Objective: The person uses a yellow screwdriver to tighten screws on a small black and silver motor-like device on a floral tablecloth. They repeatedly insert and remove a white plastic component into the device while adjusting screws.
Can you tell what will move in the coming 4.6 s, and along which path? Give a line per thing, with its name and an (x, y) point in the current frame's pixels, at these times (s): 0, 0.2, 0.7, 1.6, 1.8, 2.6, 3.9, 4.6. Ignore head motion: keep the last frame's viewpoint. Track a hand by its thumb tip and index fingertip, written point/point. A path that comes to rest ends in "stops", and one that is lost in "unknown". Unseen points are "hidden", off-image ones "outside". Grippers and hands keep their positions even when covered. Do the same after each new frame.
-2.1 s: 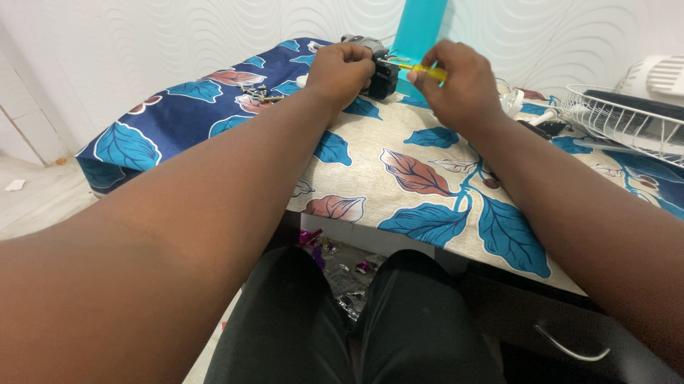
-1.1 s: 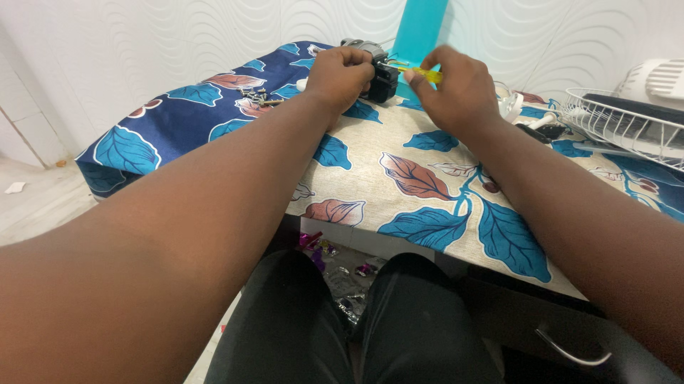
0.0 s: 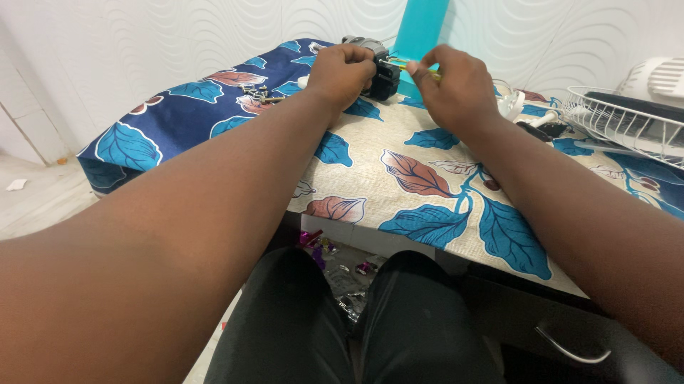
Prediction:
yellow screwdriver: (416, 68) (417, 68) (407, 66) (417, 67) (417, 68) (413, 69) (407, 70) (405, 58)
black and silver fan motor: (375, 67) (375, 66) (374, 66) (374, 67) (374, 66) (374, 67) (368, 62) (374, 52)
left hand: (372, 69)/(375, 64) (371, 68)/(375, 61) (371, 69)/(375, 62) (368, 66)/(376, 64) (369, 66)/(376, 64) (369, 66)/(376, 65) (368, 76)/(333, 49) (379, 78)/(364, 26)
right hand: (410, 69)/(426, 70) (409, 73)/(427, 65) (412, 71)/(426, 74) (410, 72)/(424, 67) (407, 69)/(421, 72) (406, 71)/(417, 70) (389, 90)/(407, 95) (393, 75)/(403, 87)

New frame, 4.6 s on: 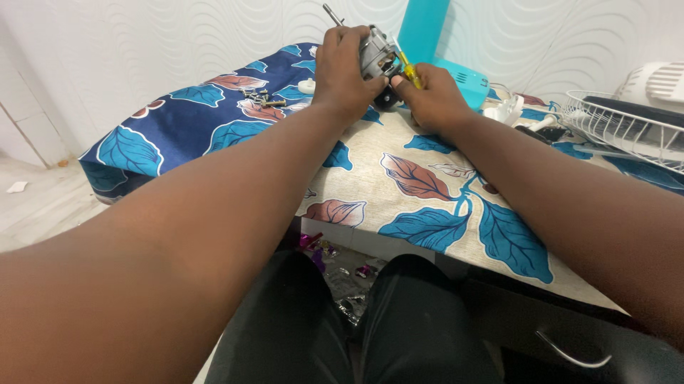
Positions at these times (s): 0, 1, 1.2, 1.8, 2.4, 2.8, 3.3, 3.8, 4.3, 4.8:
yellow screwdriver: (406, 64) (426, 64) (423, 64) (414, 66) (427, 57) (426, 52) (424, 54) (429, 57) (438, 66) (434, 63)
black and silver fan motor: (375, 59) (393, 57) (393, 60) (384, 70) (384, 73) (384, 75) (383, 76) (386, 74) (390, 77) (385, 75)
left hand: (380, 84)/(365, 33) (378, 81)/(374, 33) (379, 78)/(373, 32) (372, 72)/(361, 47) (371, 75)/(358, 51) (372, 82)/(363, 55) (371, 84)/(357, 64) (374, 83)/(361, 62) (375, 78)/(370, 46) (333, 63)/(326, 31)
right hand: (394, 81)/(404, 92) (415, 79)/(412, 88) (420, 76)/(403, 95) (408, 82)/(400, 99) (414, 70)/(411, 84) (405, 59)/(408, 83) (401, 59)/(405, 81) (403, 62)/(401, 83) (415, 62)/(415, 78) (412, 63)/(412, 80)

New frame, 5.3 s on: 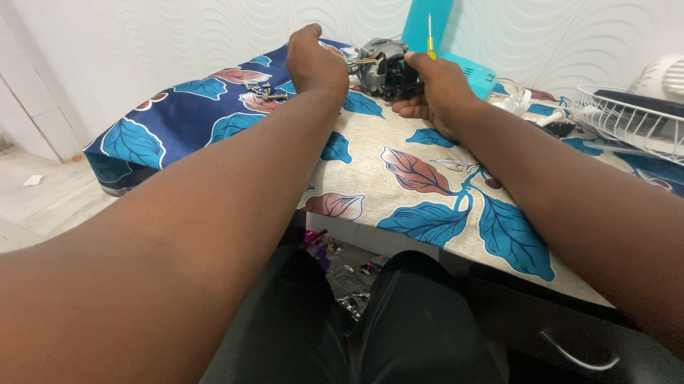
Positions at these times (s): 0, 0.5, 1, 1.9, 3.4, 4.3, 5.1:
left hand: (326, 52)/(316, 29) (305, 43)/(307, 27) (238, 45)/(238, 37) (250, 82)/(263, 79) (246, 78)/(245, 72) (263, 93)/(269, 75) (270, 97)/(277, 79)

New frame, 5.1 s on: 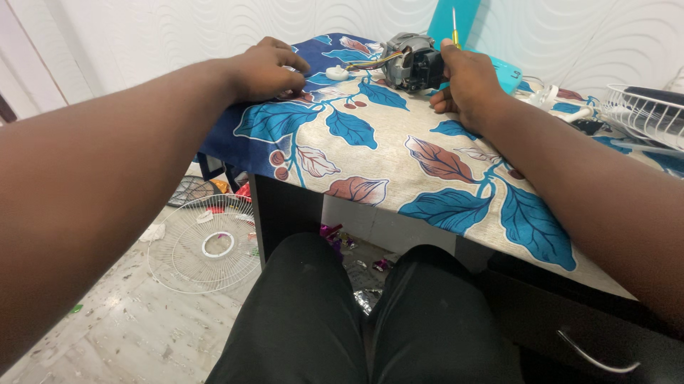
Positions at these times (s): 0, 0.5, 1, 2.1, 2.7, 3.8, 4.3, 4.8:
left hand: (298, 88)/(305, 71) (291, 79)/(299, 72) (272, 67)/(286, 63) (272, 76)/(271, 74) (272, 74)/(263, 72) (338, 38)/(345, 34) (407, 48)/(405, 47) (412, 50)/(407, 47)
right hand: (448, 41)/(445, 69) (446, 41)/(443, 70) (446, 42)/(443, 71) (447, 41)/(443, 71) (448, 40)/(444, 70) (449, 44)/(445, 60) (431, 46)/(433, 45) (419, 56)/(427, 53)

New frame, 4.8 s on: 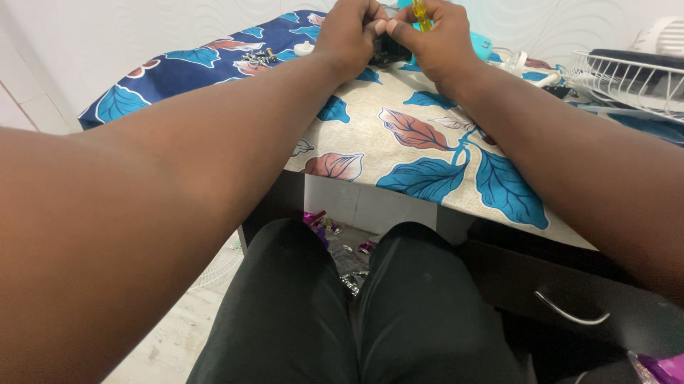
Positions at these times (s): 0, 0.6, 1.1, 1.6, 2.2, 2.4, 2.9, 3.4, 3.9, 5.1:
yellow screwdriver: (421, 12) (429, 18) (418, 17) (420, 15) (421, 15) (423, 15) (422, 17) (426, 16) hidden (440, 35)
left hand: (382, 24)/(377, 22) (386, 44)/(377, 26) (384, 47)/(380, 31) (385, 47)/(382, 31) (387, 48)/(382, 31) (388, 45)/(382, 30) (387, 44)/(383, 30) (388, 46)/(384, 29) (389, 38)/(383, 29) (391, 38)/(383, 26)
right hand: (388, 29)/(396, 26) (396, 30)/(402, 25) (389, 32)/(397, 27) (389, 31)/(398, 25) (392, 32)/(401, 27) (394, 33)/(405, 27) (390, 32)/(395, 28) (393, 25)/(415, 19) (402, 11)/(413, 37) (435, 38)/(445, 28)

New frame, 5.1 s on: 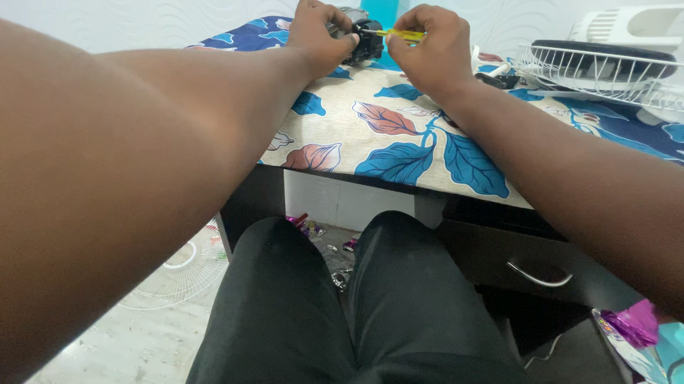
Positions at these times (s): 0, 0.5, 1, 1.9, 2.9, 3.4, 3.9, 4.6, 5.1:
yellow screwdriver: (398, 34) (393, 35) (386, 35) (385, 35) (388, 23) (389, 18) (384, 21) stops
right hand: (392, 37)/(402, 28) (386, 38)/(397, 28) (381, 32)/(394, 29) (382, 40)/(387, 27) (381, 22)/(399, 10) (384, 19)/(403, 7) (392, 26)/(412, 6) (392, 10)/(405, 46) (389, 26)/(403, 13)

